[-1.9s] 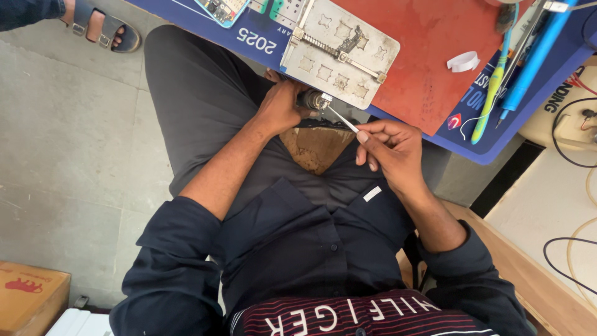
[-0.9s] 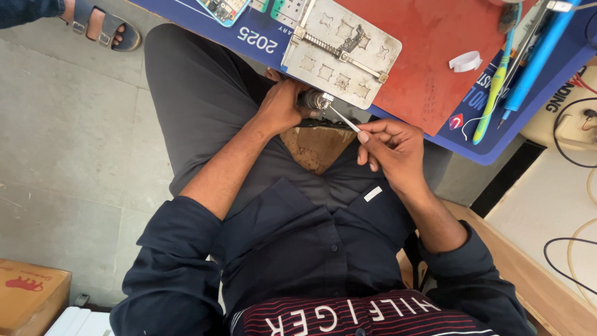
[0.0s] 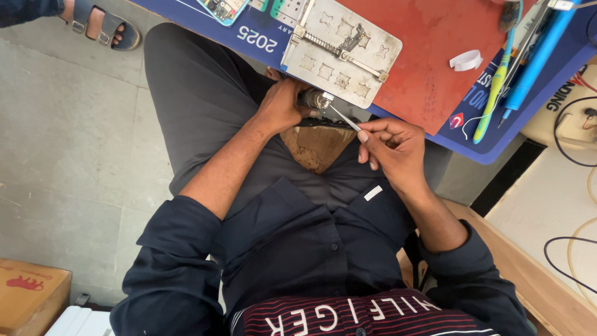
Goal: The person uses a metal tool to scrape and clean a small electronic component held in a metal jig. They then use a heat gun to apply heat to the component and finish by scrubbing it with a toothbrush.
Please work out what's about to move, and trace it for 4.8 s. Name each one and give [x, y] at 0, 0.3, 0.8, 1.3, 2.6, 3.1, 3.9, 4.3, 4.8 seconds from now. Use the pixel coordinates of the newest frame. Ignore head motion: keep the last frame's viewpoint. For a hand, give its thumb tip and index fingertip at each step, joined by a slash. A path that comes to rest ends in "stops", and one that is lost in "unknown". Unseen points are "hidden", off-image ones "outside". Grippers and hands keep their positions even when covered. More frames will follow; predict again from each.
metal tweezers: [354, 125] [354, 125] [355, 125] [355, 126] [399, 128] [378, 127] stops
right hand: [362, 134]/[358, 128] [362, 134]/[358, 128] [363, 133]/[358, 127] [365, 133]/[360, 128] [390, 128]/[395, 118] [371, 124]/[376, 119] stops

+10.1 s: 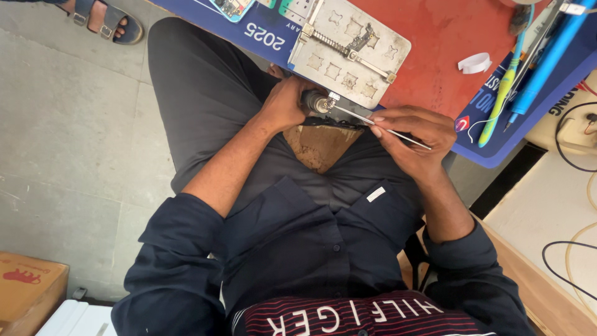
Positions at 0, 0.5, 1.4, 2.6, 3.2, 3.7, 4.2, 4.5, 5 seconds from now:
black heat gun with metal nozzle: [313, 101] [314, 101] [314, 101] [297, 89] stops
left hand: [315, 115]/[323, 92] [310, 111]/[319, 89] [308, 110]/[321, 91] [313, 97]/[306, 67] [313, 94]/[309, 62] [314, 92]/[303, 52] stops

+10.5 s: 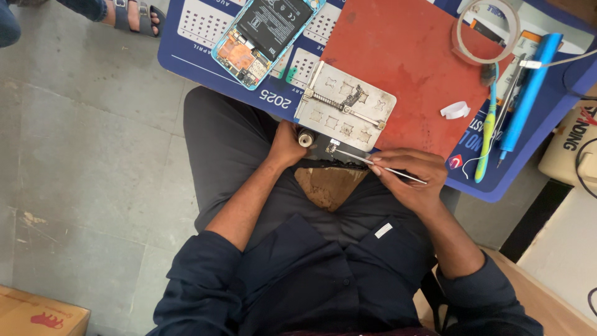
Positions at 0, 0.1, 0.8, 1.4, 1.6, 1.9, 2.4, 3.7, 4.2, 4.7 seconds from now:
metal tweezers: [381, 166] [385, 164] [393, 160] [376, 143] [375, 144] [375, 143] [375, 145] [376, 150] [380, 144] [384, 162]
black heat gun with metal nozzle: [305, 137] [303, 139] [180, 159] [181, 157] [182, 157] [182, 157] [182, 156] [183, 157] [189, 148] [212, 182]
left hand: [321, 144]/[312, 117] [317, 146]/[311, 121] [172, 180]/[206, 164] [174, 174]/[209, 165] [174, 173]/[207, 166] [173, 173]/[208, 165] [173, 171]/[207, 164] [174, 173]/[208, 164] [188, 163]/[215, 157] [269, 205]/[241, 170]
right hand: [376, 164]/[378, 159] [381, 164]/[382, 158] [383, 158]/[389, 154] [363, 139]/[374, 141] [362, 141]/[373, 141] [362, 141]/[374, 140] [363, 143]/[374, 142] [365, 147]/[374, 145] [369, 141]/[380, 141] [375, 158]/[380, 153]

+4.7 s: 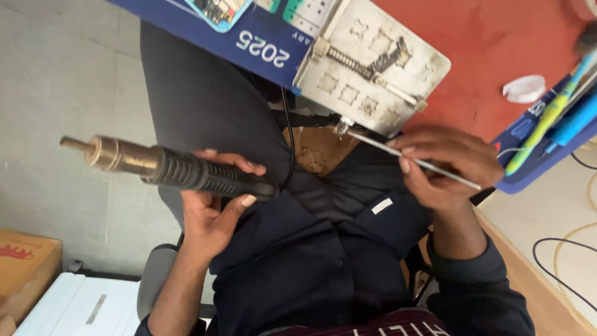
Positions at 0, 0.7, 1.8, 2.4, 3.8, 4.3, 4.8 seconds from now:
metal tweezers: [414, 160] [409, 170] [408, 170] [407, 169] [416, 143] [419, 139] [426, 133]
black heat gun with metal nozzle: [173, 169] [201, 211] [223, 212] [223, 207] hidden hidden hidden
left hand: [254, 195]/[215, 153] [262, 220]/[243, 190] [270, 198]/[249, 176] [268, 196]/[250, 173] unknown
right hand: [402, 152]/[410, 147] [394, 160]/[402, 157] [393, 161]/[401, 157] [393, 160]/[402, 157] [410, 142]/[411, 137] [412, 139]/[414, 133] [422, 133]/[421, 128]

